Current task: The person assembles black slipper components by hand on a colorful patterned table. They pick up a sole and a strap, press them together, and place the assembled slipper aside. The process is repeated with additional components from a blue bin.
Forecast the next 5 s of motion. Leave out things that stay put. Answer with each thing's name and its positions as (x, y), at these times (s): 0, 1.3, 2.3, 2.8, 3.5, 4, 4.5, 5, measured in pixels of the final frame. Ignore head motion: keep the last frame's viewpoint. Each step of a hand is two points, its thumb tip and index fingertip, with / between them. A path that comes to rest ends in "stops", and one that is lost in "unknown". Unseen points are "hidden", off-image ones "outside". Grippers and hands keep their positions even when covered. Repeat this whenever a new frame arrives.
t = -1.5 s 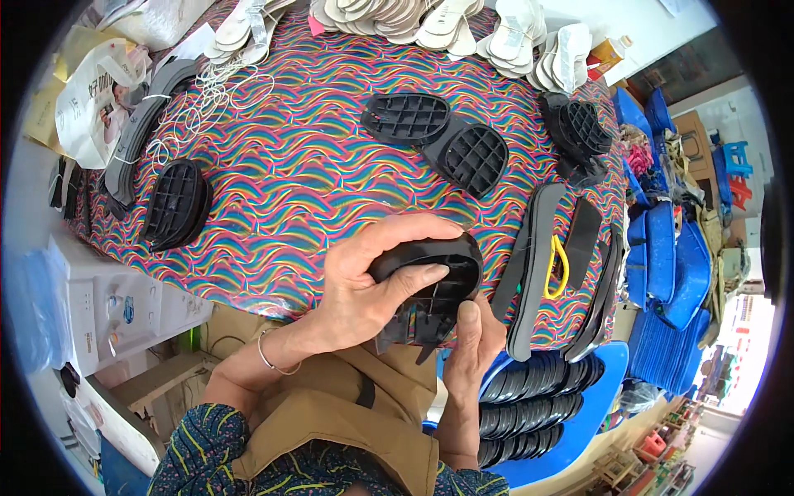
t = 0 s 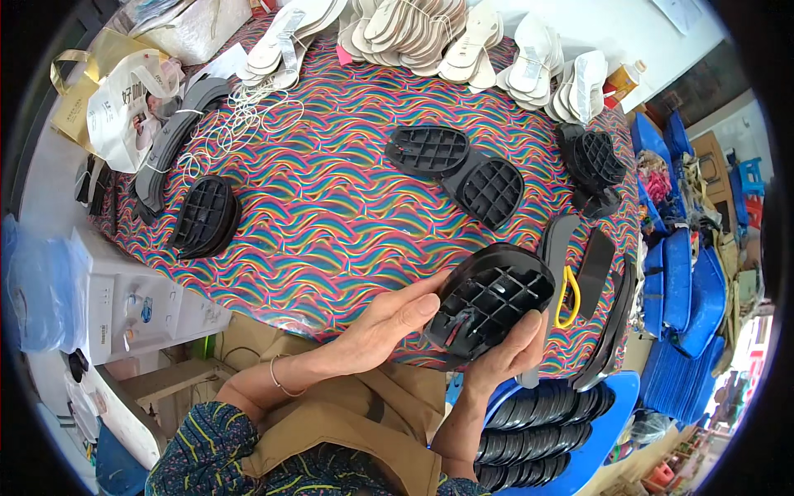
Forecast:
black wedge heel wrapped with strip: (491, 301) (437, 313) (385, 337) (399, 326) (405, 272) (410, 272) (418, 318) (414, 320)
left hand: (430, 293)/(447, 271) (426, 281)/(428, 254) (396, 341)/(429, 274) (407, 329)/(424, 266) (413, 273)/(394, 214) (418, 278)/(401, 225) (423, 312)/(431, 263) (412, 304)/(433, 267)
right hand: (540, 314)/(518, 287) (479, 312)/(467, 289) (425, 314)/(422, 300) (450, 302)/(442, 287) (437, 310)/(438, 276) (443, 293)/(449, 265) (450, 271)/(448, 251) (459, 285)/(459, 272)

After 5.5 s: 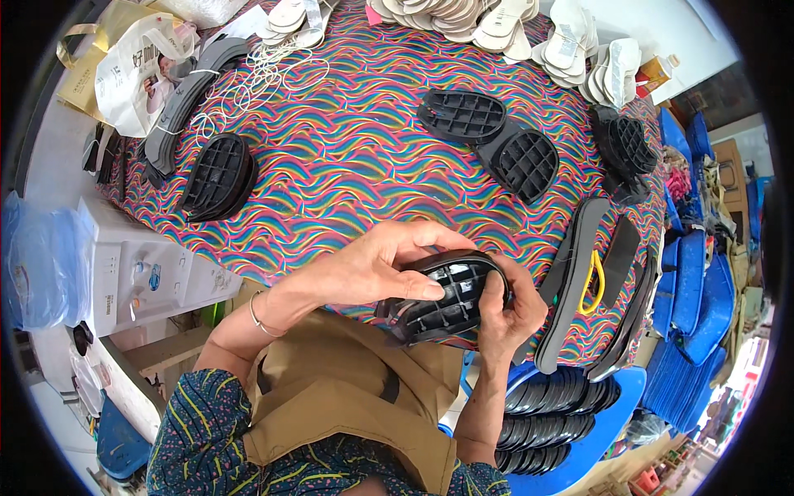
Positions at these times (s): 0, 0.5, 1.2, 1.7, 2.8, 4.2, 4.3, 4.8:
black wedge heel wrapped with strip: (447, 295) (456, 281) (434, 285) (453, 278) (497, 265) (452, 234) (443, 235) (443, 242)
left hand: (445, 294)/(472, 247) (428, 286)/(456, 263) (424, 287)/(447, 229) (428, 281)/(439, 256) (454, 262)/(442, 205) (413, 234)/(444, 215) (411, 237)/(448, 218) (421, 242)/(452, 221)
right hand: (489, 271)/(494, 259) (457, 293)/(479, 265) (430, 300)/(437, 263) (439, 291)/(455, 256) (538, 264)/(526, 245) (471, 255)/(486, 229) (462, 258)/(472, 226) (456, 255)/(471, 256)

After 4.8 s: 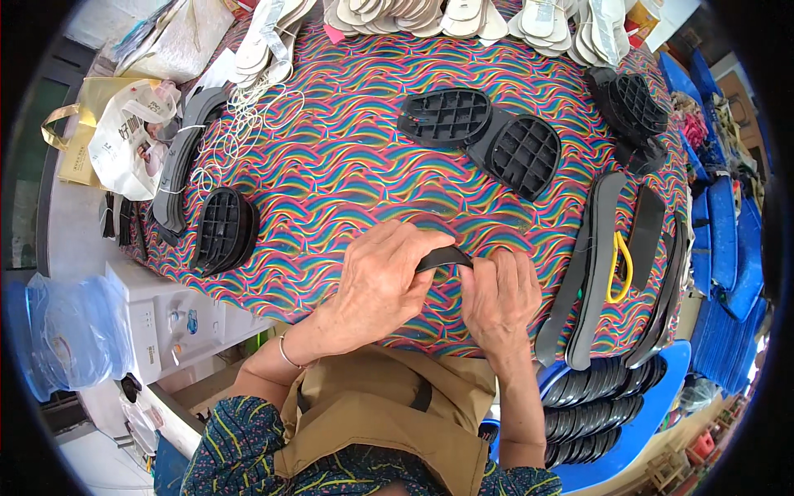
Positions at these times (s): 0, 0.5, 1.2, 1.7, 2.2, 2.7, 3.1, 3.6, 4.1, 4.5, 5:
black wedge heel wrapped with strip: (444, 258) (409, 251) (480, 302) (486, 283) (466, 283) (454, 294) (453, 300) (447, 308) (448, 309) (420, 280) (416, 264)
left hand: (421, 263)/(445, 239) (395, 261)/(402, 237) (439, 337)/(463, 295) (423, 257)/(451, 217) (426, 252)/(457, 248) (434, 261)/(457, 247) (436, 274)/(455, 259) (452, 276)/(465, 270) (450, 282)/(470, 240) (401, 243)/(453, 224) (377, 204)/(436, 198)
right hand: (463, 267)/(478, 266) (453, 305)/(463, 332) (531, 284)/(498, 261) (547, 295)/(519, 260) (527, 290)/(495, 252) (511, 284)/(477, 274) (504, 283)/(478, 280) (492, 287)/(470, 282) (480, 262)/(459, 280) (476, 265)/(448, 246) (481, 286)/(461, 259)

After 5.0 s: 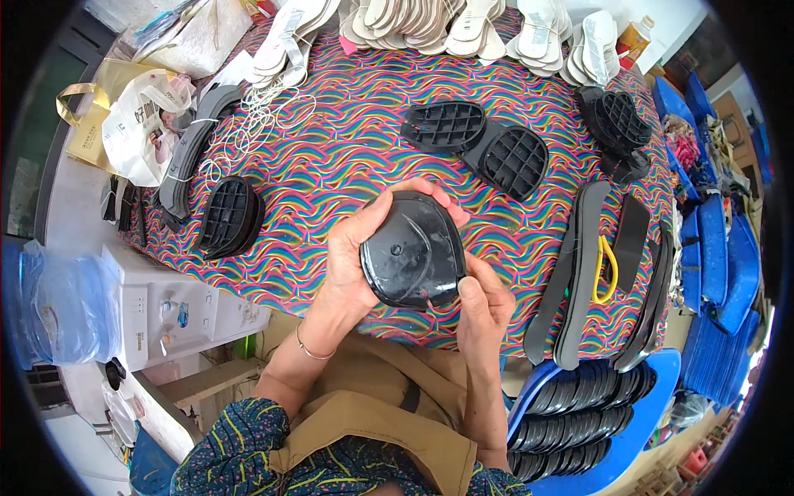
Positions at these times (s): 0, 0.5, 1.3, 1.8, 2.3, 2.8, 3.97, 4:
black wedge heel wrapped with strip: (413, 250) (425, 242) (411, 232) (224, 191) (229, 193) (231, 198) stops
left hand: (382, 190)/(433, 190) (396, 180)/(449, 187) (356, 165)/(423, 158) (296, 195)/(277, 133) (265, 207)/(222, 163) (249, 215)/(225, 166) (248, 227)/(230, 169) (246, 226)/(227, 170)
right hand: (472, 274)/(454, 252) (438, 283)/(463, 237) (472, 274)/(469, 254) (404, 300)/(406, 313) (301, 271)/(302, 261) (275, 234)/(268, 216) (277, 235)/(263, 207) (276, 234)/(263, 207)

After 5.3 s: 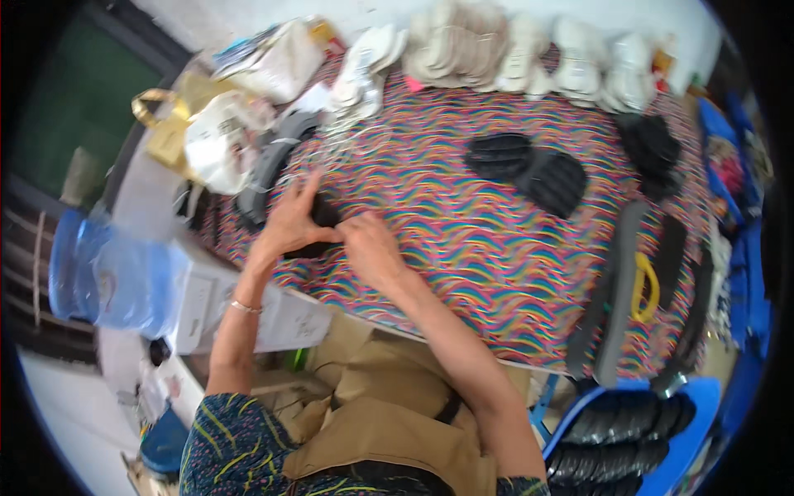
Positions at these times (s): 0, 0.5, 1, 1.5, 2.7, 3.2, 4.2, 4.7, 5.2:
black gridded wedge heel: (499, 155) (499, 155) (499, 155) (499, 155) (499, 155) (499, 155) (475, 134) (425, 189) (478, 263)
curved dark gray strip: (622, 290) (622, 290) (627, 275) (655, 366) (534, 323) (555, 272) (538, 275) (529, 272) (545, 283)
left hand: (339, 238)/(321, 169) (340, 218)/(320, 170) (569, 328)/(600, 287) (591, 318)/(616, 283) (530, 317)/(539, 309) (511, 213)/(516, 185) (483, 104)/(480, 121) (412, 207)/(418, 181) (462, 306)/(481, 297)
right hand: (352, 240)/(345, 233) (558, 282)/(560, 265) (623, 301)/(638, 292) (683, 335)/(674, 330) (535, 317)/(525, 313) (570, 205)/(565, 198) (562, 201)/(559, 199) (568, 197)/(553, 194) (588, 207)/(570, 197)

